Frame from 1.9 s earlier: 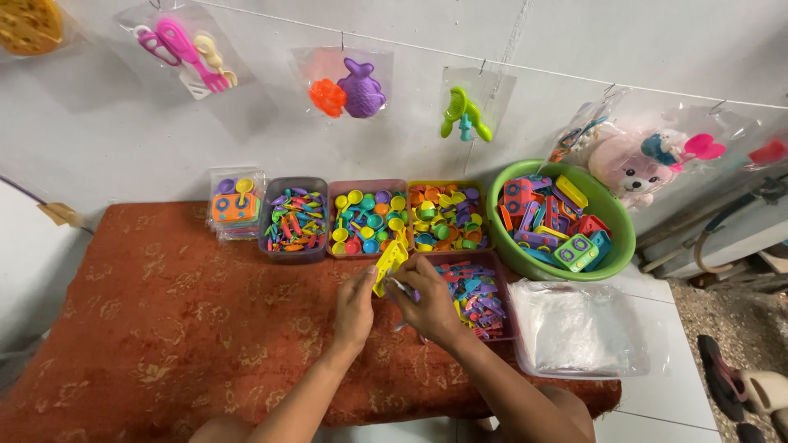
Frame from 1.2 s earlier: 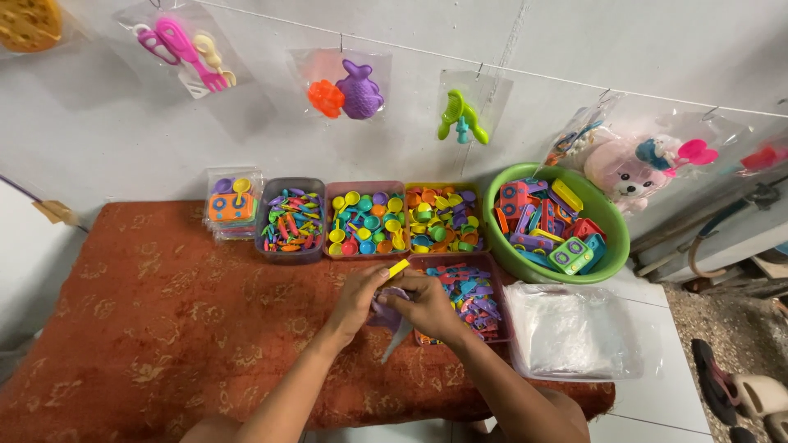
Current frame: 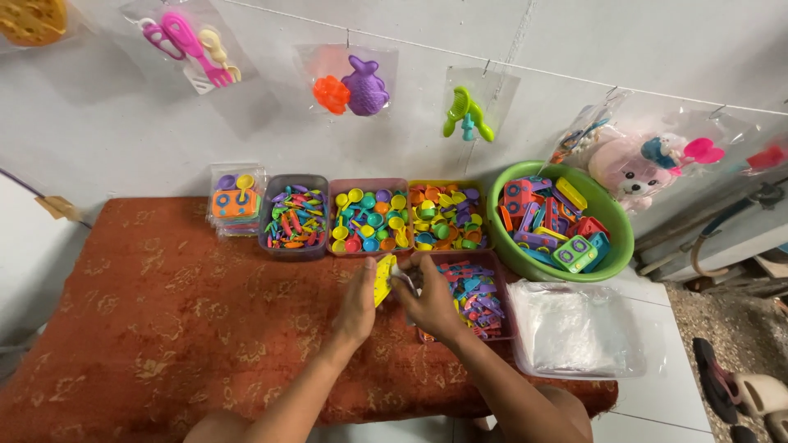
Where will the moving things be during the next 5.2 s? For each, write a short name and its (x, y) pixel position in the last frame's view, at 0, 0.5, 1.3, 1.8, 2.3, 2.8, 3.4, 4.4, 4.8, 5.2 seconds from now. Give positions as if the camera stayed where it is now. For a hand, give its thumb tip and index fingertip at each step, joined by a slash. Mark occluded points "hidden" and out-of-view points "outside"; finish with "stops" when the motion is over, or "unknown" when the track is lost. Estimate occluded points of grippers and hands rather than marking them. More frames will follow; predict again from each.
yellow plastic toy stove: (383, 278) (385, 280) (388, 281) (392, 272) (398, 281) (399, 282) (392, 276) (409, 291) (401, 283) (395, 279)
purple and white cloth: (404, 281) (406, 280) (403, 280) (411, 279) (413, 293) (416, 297) (410, 287) (423, 306) (418, 302) (417, 296)
left hand: (371, 258)/(392, 255) (371, 260)/(388, 248) (379, 267)/(388, 255) (402, 282)/(395, 246) (400, 304)/(405, 253) (408, 308)/(406, 255) (403, 293)/(392, 239) (424, 337)/(402, 251) (414, 314)/(397, 254) (393, 276)/(407, 278)
right hand: (394, 281)/(402, 267) (396, 279)/(400, 271) (397, 287)/(402, 275) (400, 279)/(405, 270) (406, 284)/(405, 279) (407, 281)/(408, 274) (400, 287)/(403, 282) (417, 271)/(417, 271) (403, 281)/(406, 275) (407, 274)/(412, 269)

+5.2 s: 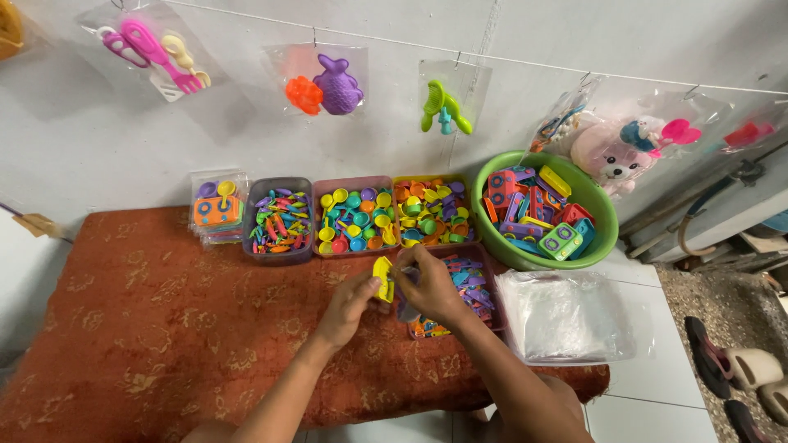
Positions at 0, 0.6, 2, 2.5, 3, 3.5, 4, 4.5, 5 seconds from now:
yellow plastic toy stove: (384, 279) (379, 282) (361, 273) (358, 272) (361, 273) (371, 288) (373, 270) (370, 268) (354, 266)
purple and white cloth: (408, 295) (408, 277) (379, 272) (376, 268) (384, 266) (378, 273) (406, 259) (409, 255) (407, 269)
left hand: (381, 276)/(396, 278) (361, 255)/(390, 280) (341, 251)/(380, 275) (331, 250)/(379, 273) (328, 245)/(379, 273) (349, 255)/(386, 283) (359, 263)/(370, 267) (351, 264)/(375, 241) (349, 275)/(343, 233)
right hand: (397, 273)/(401, 269) (396, 267)/(403, 260) (376, 287)/(377, 283) (377, 285)/(378, 284) (395, 267)/(389, 266) (374, 283)/(376, 278) (427, 244)/(422, 252) stops

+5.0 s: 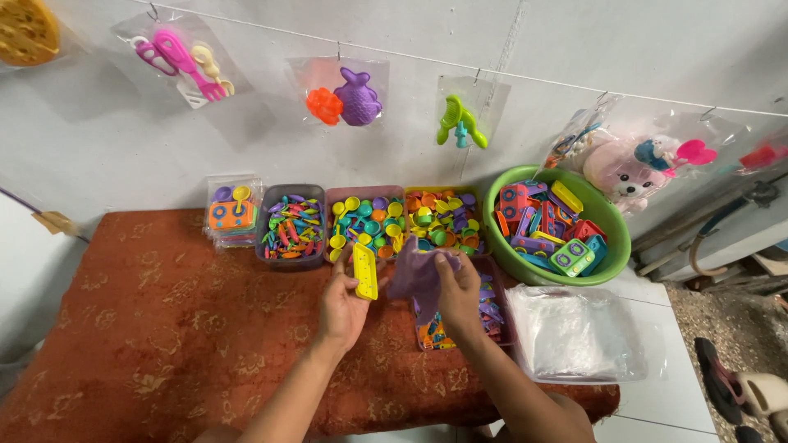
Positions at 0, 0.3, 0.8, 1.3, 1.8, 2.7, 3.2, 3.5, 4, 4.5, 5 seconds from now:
yellow plastic toy stove: (364, 272) (369, 269) (368, 268) (375, 270) (368, 258) (370, 262) (371, 277) (370, 285) (360, 301) (365, 276) (368, 262)
purple and white cloth: (417, 277) (390, 312) (391, 314) (395, 309) (394, 289) (395, 290) (397, 307) (400, 316) (403, 331) (420, 288) (377, 250)
left hand: (359, 281)/(354, 239) (383, 287)/(352, 243) (386, 284)/(352, 244) (386, 283)/(360, 247) (372, 276)/(364, 240) (373, 277)/(367, 243) (379, 291)/(360, 256) (378, 305)/(355, 258) (362, 314)/(345, 267) (352, 285)/(364, 264) (363, 266)/(373, 240)
right hand: (441, 256)/(432, 257) (381, 298)/(387, 282) (380, 302)/(383, 295) (383, 301)/(389, 296) (391, 294)/(383, 283) (395, 295)/(385, 285) (394, 312)/(384, 304) (415, 294)/(407, 282) (431, 289)/(425, 281) (441, 274)/(434, 272) (383, 280)/(381, 270)

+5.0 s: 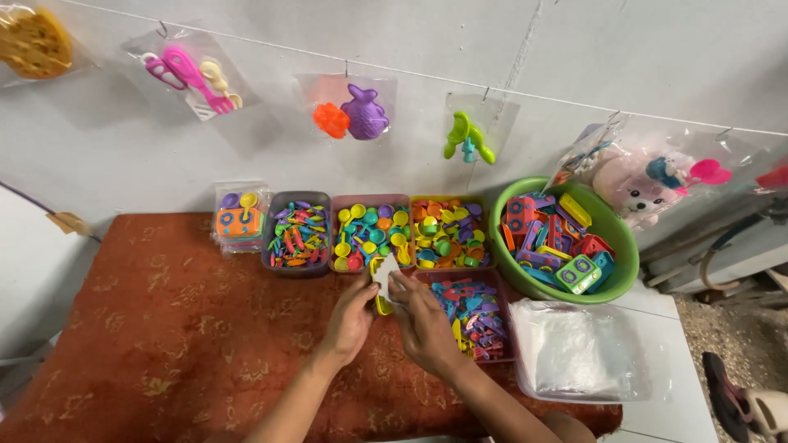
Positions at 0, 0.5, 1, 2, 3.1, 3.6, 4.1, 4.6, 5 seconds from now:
yellow plastic toy stove: (379, 287) (388, 305) (394, 322) (381, 330) (383, 345) (382, 354) (382, 357) (372, 343) (374, 343)
purple and white cloth: (389, 276) (394, 282) (397, 292) (400, 348) (410, 338) (402, 327) (408, 335) (411, 353) (395, 361)
left hand: (374, 291)/(384, 262) (379, 298)/(394, 285) (393, 312)/(396, 284) (387, 346)/(385, 317) (374, 326)/(399, 334) (382, 326)/(398, 338) (375, 321)/(378, 319) (362, 318)/(367, 310) (361, 323)/(380, 329)
right hand: (394, 308)/(392, 297) (396, 312)/(393, 300) (405, 317)/(401, 312) (416, 337)/(412, 339) (417, 336)/(412, 338) (397, 348)/(388, 339) (406, 357)/(392, 353) (417, 346)/(406, 341) (389, 373)/(376, 360)

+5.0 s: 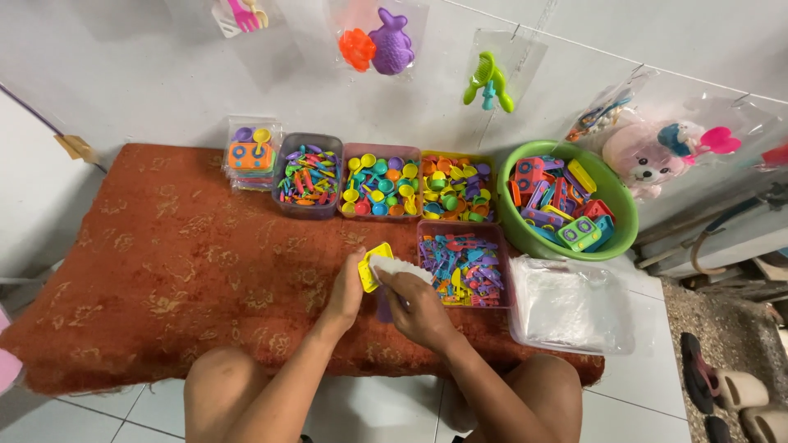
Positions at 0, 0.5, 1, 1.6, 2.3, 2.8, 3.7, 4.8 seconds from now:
purple and white cloth: (394, 277) (395, 279) (397, 286) (380, 313) (379, 312) (373, 311) (379, 298) (385, 291)
left hand: (362, 244)/(379, 255) (373, 239)/(393, 250) (362, 238)/(387, 239) (371, 259)/(369, 225) (364, 264)/(362, 220) (356, 248)/(360, 227) (340, 241)/(364, 227) (349, 247)/(371, 239)
right hand: (387, 287)/(376, 274) (399, 291)/(386, 272) (405, 287)/(393, 265) (377, 312)/(370, 291) (375, 292)/(370, 284) (371, 297)/(367, 282) (383, 284)/(378, 282) (396, 278)/(384, 272)

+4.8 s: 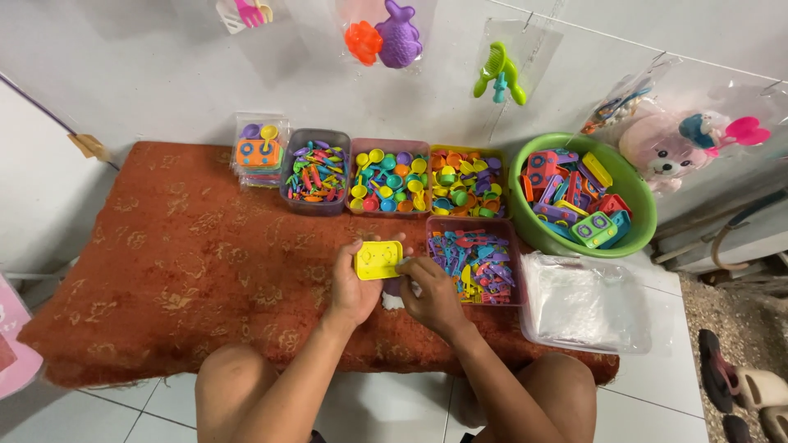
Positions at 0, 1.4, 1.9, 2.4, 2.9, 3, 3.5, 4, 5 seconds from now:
purple and white cloth: (394, 289) (382, 289) (379, 278) (370, 283) (421, 274) (435, 263) (376, 305) (389, 305) (382, 304)
left hand: (358, 245)/(380, 236) (348, 257)/(373, 223) (351, 259)/(380, 225) (362, 264)/(388, 231) (351, 251)/(374, 217) (352, 251)/(377, 219) (367, 249)/(388, 229) (362, 239)/(390, 251) (368, 236)/(389, 250)
right hand: (405, 276)/(393, 270) (390, 286)/(390, 285) (382, 297)/(377, 274) (374, 304)/(373, 293) (450, 262)/(450, 260) (449, 263)/(450, 259) (385, 285)/(384, 284) (405, 272)/(415, 278) (377, 306)/(380, 302)

